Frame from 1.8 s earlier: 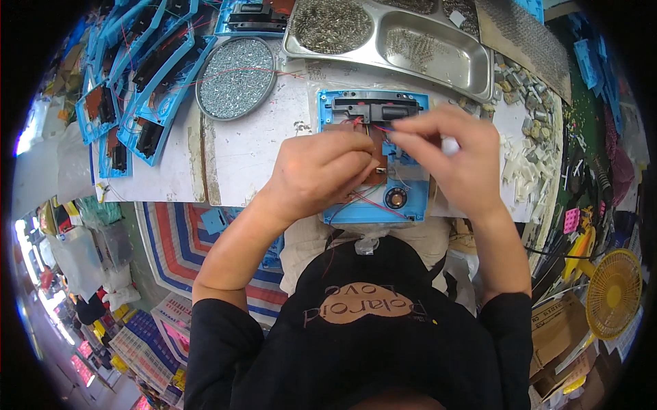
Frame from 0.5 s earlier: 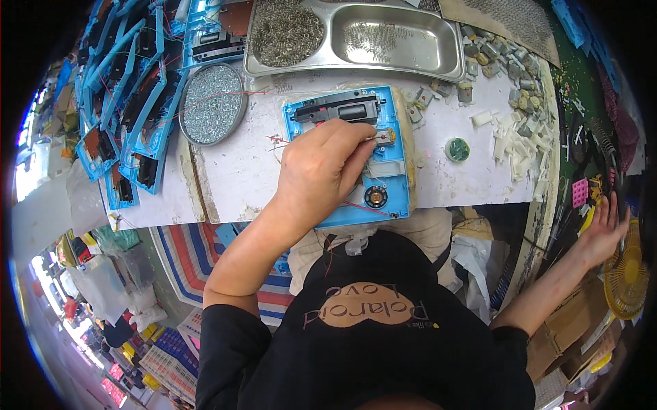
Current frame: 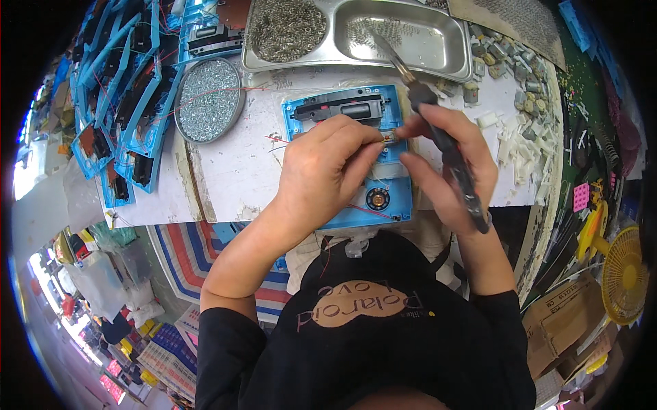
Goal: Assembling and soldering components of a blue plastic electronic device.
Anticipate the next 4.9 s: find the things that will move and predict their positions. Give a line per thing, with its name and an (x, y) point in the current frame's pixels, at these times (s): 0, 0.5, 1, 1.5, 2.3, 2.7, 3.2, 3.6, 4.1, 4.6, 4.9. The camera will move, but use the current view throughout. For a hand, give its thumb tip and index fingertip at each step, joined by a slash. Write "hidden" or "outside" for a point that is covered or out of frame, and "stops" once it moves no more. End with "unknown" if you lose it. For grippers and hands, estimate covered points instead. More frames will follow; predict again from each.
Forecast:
black-handled soldering iron: (435, 125) (425, 130) (474, 205) (466, 203) (466, 203) (470, 203) (470, 202) (464, 197) (461, 197) (476, 190) (479, 188)
right hand: (408, 160)/(423, 107) (400, 148)/(404, 109) (467, 210)/(477, 186) (455, 208)/(466, 183) (452, 208)/(463, 185) (457, 208)/(469, 183) (456, 204)/(468, 182) (452, 196)/(463, 176) (449, 195)/(458, 177) (463, 195)/(477, 168) (473, 196)/(484, 170)

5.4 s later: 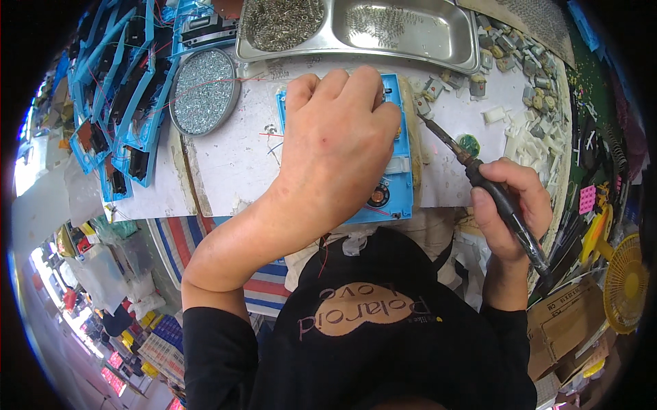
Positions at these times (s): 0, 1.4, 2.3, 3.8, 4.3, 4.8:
black-handled soldering iron: (488, 188) (360, 96) (468, 146) (444, 177) (439, 180) (428, 174)
left hand: (376, 135)/(381, 124) (340, 120)/(337, 106) (344, 130)/(340, 129) (339, 126)/(331, 124) (342, 122)/(331, 121) (345, 126)/(332, 120)
right hand: (478, 196)/(490, 168) (336, 113)/(308, 41) (444, 160)/(479, 116) (431, 189)/(444, 160) (427, 190)/(437, 162) (410, 175)/(417, 153)

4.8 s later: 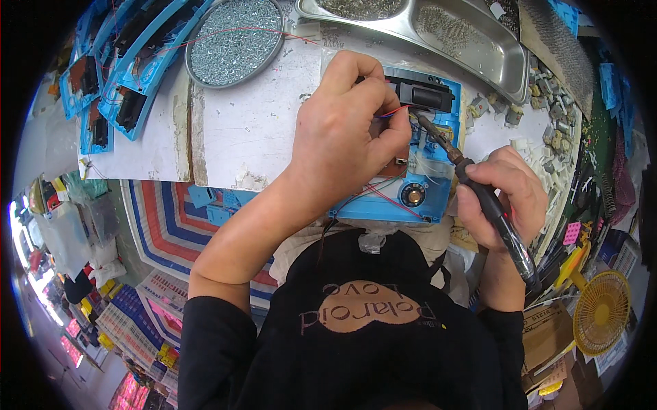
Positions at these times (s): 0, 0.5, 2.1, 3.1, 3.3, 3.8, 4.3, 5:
black-handled soldering iron: (478, 188) (479, 185) (537, 194) (496, 243) (487, 244) (483, 243) (500, 246) (489, 245)
left hand: (398, 118)/(387, 108) (397, 111)/(389, 105) (418, 171)/(431, 160) (403, 178)/(414, 174) (399, 178)/(413, 172) (402, 178)/(415, 173) (399, 177)/(412, 172) (398, 188)/(413, 181)
right hand: (458, 183)/(475, 166) (460, 181)/(475, 155) (510, 208)/(543, 180) (491, 250)/(500, 225) (474, 250)/(480, 227) (467, 243)/(474, 223) (490, 252)/(497, 228) (477, 253)/(485, 228)

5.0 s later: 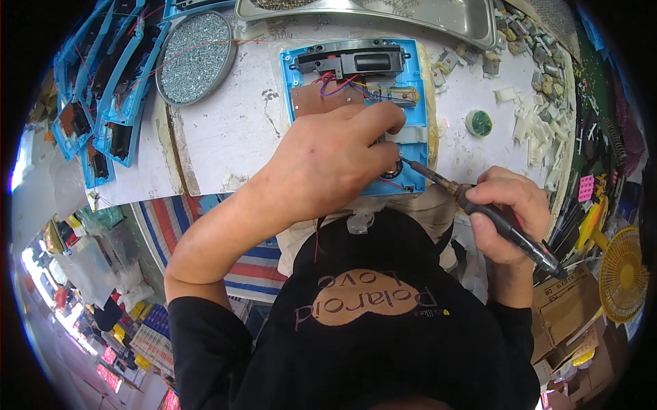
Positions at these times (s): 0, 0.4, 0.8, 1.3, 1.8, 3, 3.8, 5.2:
black-handled soldering iron: (485, 209) (480, 207) (478, 204) (497, 213) (572, 226) (478, 204) (520, 211) hidden
left hand: (376, 162)/(387, 152) (376, 165)/(382, 157) (376, 166)/(377, 157) (377, 165)/(373, 157) (373, 164)/(371, 155) (371, 157)/(377, 151) (369, 157)/(376, 152) (365, 168)/(374, 141)
right hand: (472, 220)/(476, 190) (466, 215)/(469, 188) (464, 211)/(466, 184) (486, 222)/(491, 190) (576, 237)/(582, 210) (458, 206)/(462, 182) (517, 224)/(523, 192) (417, 101)/(430, 94)

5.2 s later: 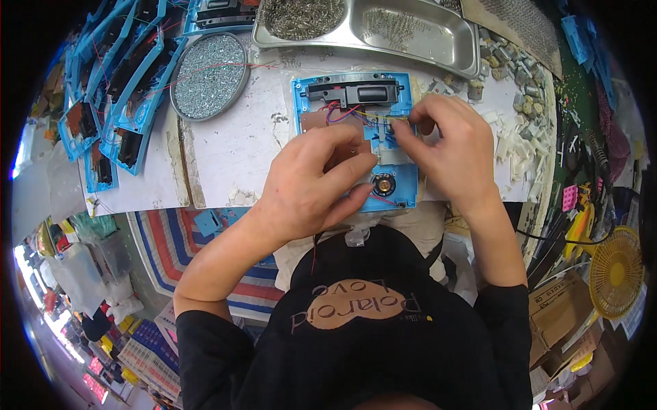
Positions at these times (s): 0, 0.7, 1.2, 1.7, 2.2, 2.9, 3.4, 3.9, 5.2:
left hand: (362, 187)/(370, 162) (369, 147)/(373, 130) (373, 151)/(389, 124) (375, 153)/(390, 127) (376, 154)/(388, 129) (373, 156)/(386, 129) (361, 166)/(377, 137) (352, 173)/(366, 145) (345, 133)/(355, 104)
right hand: (407, 127)/(419, 121) (403, 121)/(425, 115) (406, 129)/(419, 129) (431, 121)/(434, 121) (405, 128)/(419, 116) (406, 128)/(412, 124) unknown

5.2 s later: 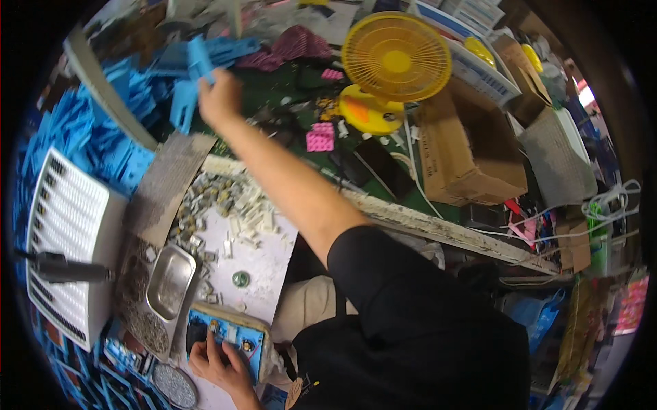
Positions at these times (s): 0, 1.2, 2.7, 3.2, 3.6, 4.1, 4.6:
blue plastic back cover: (200, 64) (248, 232) (219, 344) (224, 346) stops
left hand: (222, 344)/(207, 333) (226, 343)/(218, 339) (227, 356)/(187, 358) (235, 361)/(201, 366) (242, 365)/(216, 364) (185, 386)/(183, 387) (177, 389)/(178, 392)
right hand: (200, 81)/(208, 81) (308, 221)/(287, 218) (247, 315)/(222, 295) (242, 322)/(221, 321) (247, 323)/(221, 326) (176, 364)/(174, 356) (176, 381)/(171, 375)

